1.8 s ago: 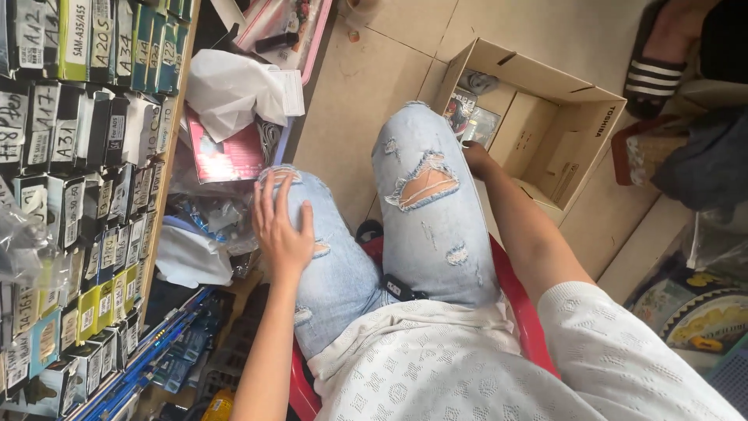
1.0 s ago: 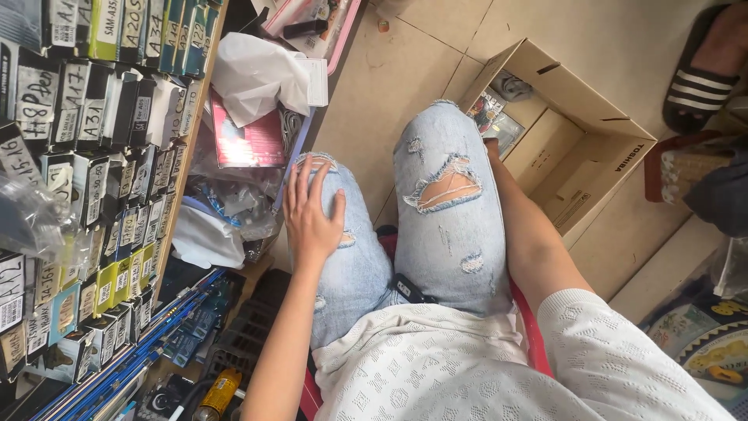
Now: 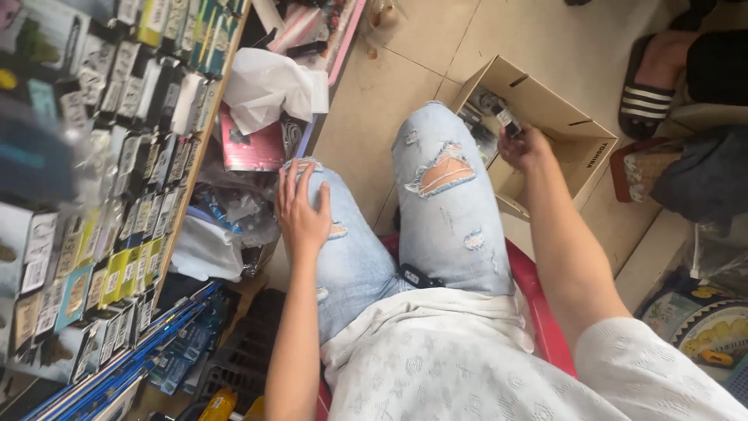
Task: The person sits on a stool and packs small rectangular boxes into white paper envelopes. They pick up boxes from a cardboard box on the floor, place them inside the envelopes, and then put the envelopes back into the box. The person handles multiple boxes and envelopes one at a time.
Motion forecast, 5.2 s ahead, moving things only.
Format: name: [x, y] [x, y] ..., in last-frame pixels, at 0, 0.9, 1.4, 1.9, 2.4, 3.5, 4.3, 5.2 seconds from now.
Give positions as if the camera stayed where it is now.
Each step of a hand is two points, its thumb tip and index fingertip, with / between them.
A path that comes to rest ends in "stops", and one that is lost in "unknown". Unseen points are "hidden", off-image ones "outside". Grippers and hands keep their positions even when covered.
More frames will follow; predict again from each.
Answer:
black HD Glass box: [505, 119] [357, 143] [364, 124] [364, 124] [362, 126] [354, 212] [382, 166] [402, 157]
left hand: [325, 185]/[313, 165] [339, 192]/[353, 186] [345, 182]/[341, 177] [348, 178]/[350, 176] [345, 177]/[346, 181] [321, 175]/[348, 186] [319, 171]/[358, 165] [339, 173]/[346, 162]
right hand: [520, 121]/[510, 129] [368, 171]/[366, 147] [374, 163]/[378, 134] [369, 163]/[373, 133] [368, 162]/[373, 133] [334, 225]/[336, 179] [342, 208]/[354, 163] [372, 176]/[388, 139]

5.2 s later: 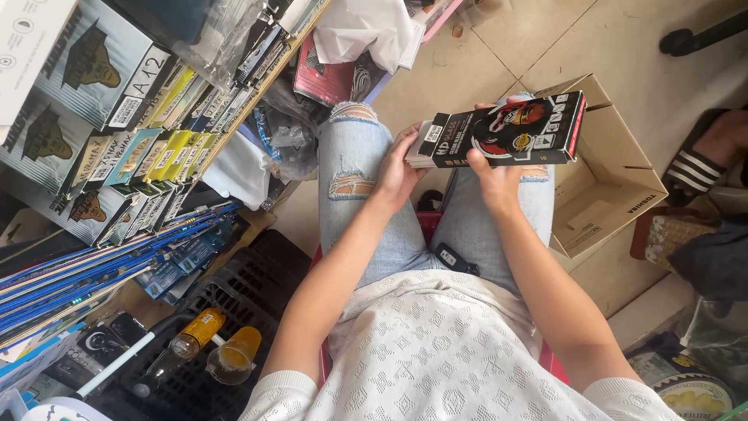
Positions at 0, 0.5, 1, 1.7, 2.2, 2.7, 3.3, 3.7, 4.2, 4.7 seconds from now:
black HD Glass box: [507, 132] [525, 138] [639, 121] [626, 134] [570, 182] [565, 196] [571, 178] [582, 167] [583, 148] [583, 148]
stack of white envelopes: [420, 149] [430, 151] [464, 142] [484, 199] [490, 209] [494, 209] [494, 208] [492, 209] [494, 208] [479, 191]
left hand: [415, 131]/[423, 124] [428, 132]/[435, 128] [424, 131]/[427, 129] [464, 166]/[474, 147] [475, 172]/[485, 148] [481, 172]/[490, 148] [481, 174]/[489, 150] [478, 175]/[487, 152] [480, 176]/[488, 152] [461, 157]/[454, 135]
right hand: [461, 144]/[487, 112] [477, 146]/[508, 105] [630, 144]/[647, 85] [629, 130]/[623, 124] [577, 173]/[568, 174] [570, 192]/[564, 197] [583, 180]/[574, 184] [596, 173]/[596, 182] [600, 170]/[602, 177] [611, 96]/[607, 93]

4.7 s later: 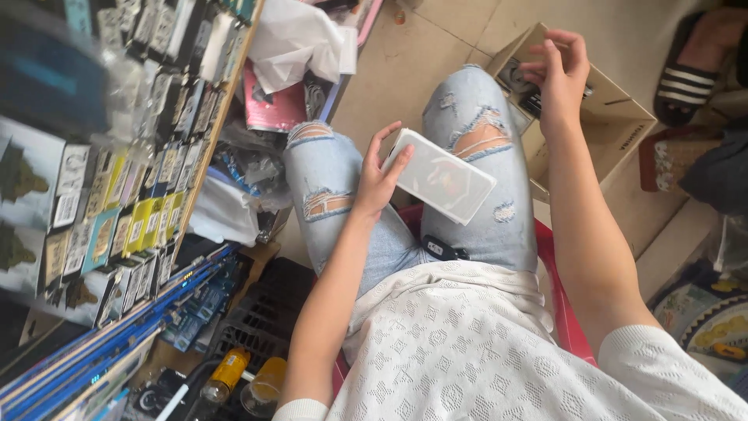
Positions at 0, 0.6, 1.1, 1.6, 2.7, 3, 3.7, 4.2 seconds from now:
stack of white envelopes: [439, 175] [398, 148] [377, 149] [386, 160] [390, 171] [390, 175] [397, 200] [403, 212]
single white envelope: hidden hidden [419, 120] [402, 147] [399, 159] [398, 162] [407, 175] [410, 191]
HD Glass screen protector with gorilla print: hidden hidden hidden hidden hidden hidden [404, 113] [411, 135]
left hand: [410, 148]/[401, 126] [360, 124]/[370, 117] [360, 131]/[359, 121] [371, 129]/[381, 124] [398, 145]/[404, 149] [401, 148]/[404, 152] [404, 170]/[410, 168] [409, 188]/[414, 186]
right hand: [548, 42]/[545, 40] [399, 123]/[404, 114] [432, 94]/[433, 90] [415, 116]/[424, 81] [416, 97]/[413, 112] [408, 105]/[408, 118] [420, 106]/[421, 120] [425, 130]/[430, 141]

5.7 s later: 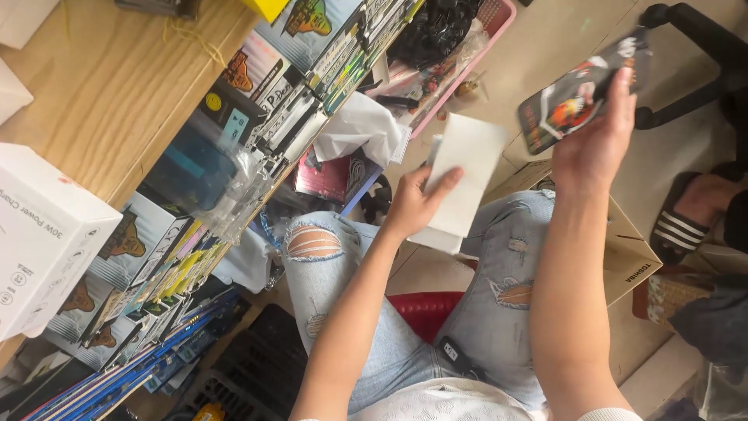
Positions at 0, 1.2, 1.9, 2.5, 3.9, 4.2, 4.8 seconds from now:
stack of white envelopes: [444, 205] [431, 187] [419, 189] [423, 192] [412, 177] [429, 192] [429, 195]
single white envelope: [464, 175] [433, 166] [420, 167] [427, 171] [409, 155] [430, 168] [433, 172]
HD Glass screen protector with gorilla print: [582, 92] [458, 105] [445, 108] [454, 115] [421, 89] [455, 106] [457, 129]
left hand: [457, 178]/[462, 170] [432, 163]/[430, 183] [424, 157]/[423, 183] [427, 171]/[430, 182] [404, 139]/[411, 165] [426, 162]/[432, 164] [432, 171]/[436, 181]
right hand: [624, 75]/[619, 62] [441, 149]/[420, 148] [436, 163]/[417, 136] [479, 107]/[491, 56] [434, 145]/[411, 144] [501, 84]/[485, 58] [494, 91]/[478, 75]

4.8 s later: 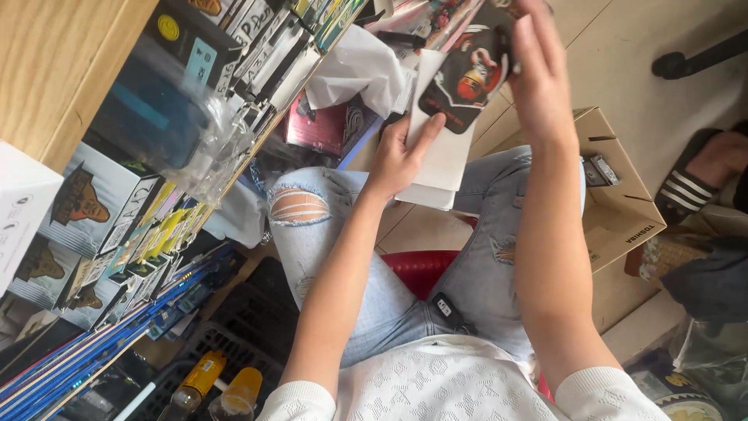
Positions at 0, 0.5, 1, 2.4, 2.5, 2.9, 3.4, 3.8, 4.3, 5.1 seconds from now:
stack of white envelopes: [435, 150] [426, 145] [426, 140] [428, 139] [432, 143] [425, 139] [433, 149] [426, 142] [422, 135] [429, 140]
single white envelope: [441, 123] [431, 117] [428, 114] [429, 113] [436, 118] [426, 112] [440, 125] [428, 116] [423, 112] [432, 116]
HD Glass screen protector with gorilla print: [473, 70] [461, 58] [457, 52] [462, 42] [472, 46] [459, 35] [480, 57] [467, 41] [455, 36] [470, 43]
left hand: [440, 121]/[443, 133] [429, 114]/[418, 139] [426, 112]/[425, 134] [428, 111]/[436, 118] [433, 116]/[439, 129] [423, 111]/[423, 131] [439, 122]/[436, 142] [427, 112]/[426, 138] [421, 110]/[430, 116] [438, 99]/[435, 135]
right hand: [523, 22]/outside [443, 92]/[419, 101] [462, 74]/[448, 38] [505, 34]/outside [514, 25]/outside [439, 115]/[412, 94] [504, 28]/outside [432, 119]/[412, 101] [458, 82]/[444, 35] [442, 89]/[427, 50]

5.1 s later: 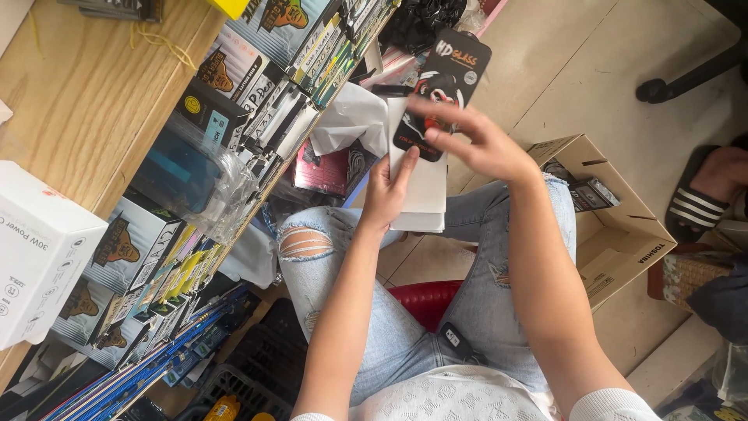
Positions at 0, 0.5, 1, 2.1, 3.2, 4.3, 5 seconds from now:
stack of white envelopes: [417, 178] [418, 176] [422, 178] [422, 188] [417, 190] [405, 167] [434, 171]
single white envelope: [417, 157] [418, 155] [428, 156] [426, 183] [421, 185] [574, 94] [586, 242]
HD Glass screen protector with gorilla print: [442, 95] [445, 94] [457, 90] [454, 88] [431, 117] hidden hidden
left hand: [420, 142]/[422, 172] [417, 153]/[425, 159] [407, 147]/[424, 158] [413, 151]/[424, 157] [407, 151]/[416, 159] [380, 142]/[410, 143] [417, 146]/[436, 147]
right hand: [422, 134]/[406, 103] [477, 75]/[532, 15] [455, 96]/[456, 78] [454, 100]/[455, 86] [447, 105]/[442, 95] [642, 101]/[641, 93] [606, 251]/[611, 249]

